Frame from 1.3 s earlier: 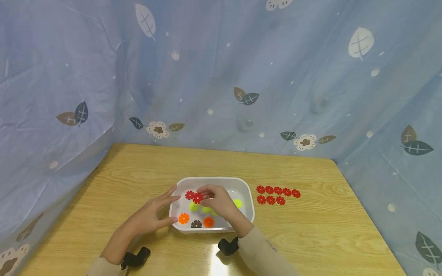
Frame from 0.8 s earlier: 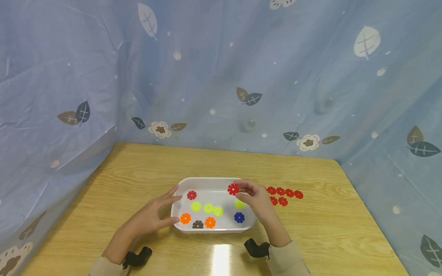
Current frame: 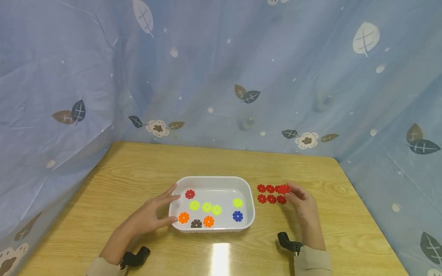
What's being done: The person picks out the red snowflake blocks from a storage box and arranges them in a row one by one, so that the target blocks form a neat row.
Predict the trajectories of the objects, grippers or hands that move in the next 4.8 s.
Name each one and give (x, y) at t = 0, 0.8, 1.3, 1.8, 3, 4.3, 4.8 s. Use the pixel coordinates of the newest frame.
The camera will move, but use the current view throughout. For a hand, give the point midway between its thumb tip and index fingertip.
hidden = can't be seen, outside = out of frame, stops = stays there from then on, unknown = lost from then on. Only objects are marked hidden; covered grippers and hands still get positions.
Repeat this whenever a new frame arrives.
red snowflake block: (285, 189) (291, 198) (290, 200) stops
right hand: (288, 189) (297, 199) (297, 200) (292, 188) (198, 185) (189, 195) (189, 198)

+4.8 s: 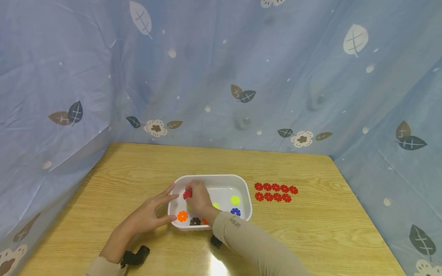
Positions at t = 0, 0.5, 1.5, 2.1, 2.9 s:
red snowflake block: (188, 195) (189, 191) (224, 180) (271, 181) (298, 194)
right hand: (187, 197) (186, 194) (226, 182) (273, 182) (302, 195)

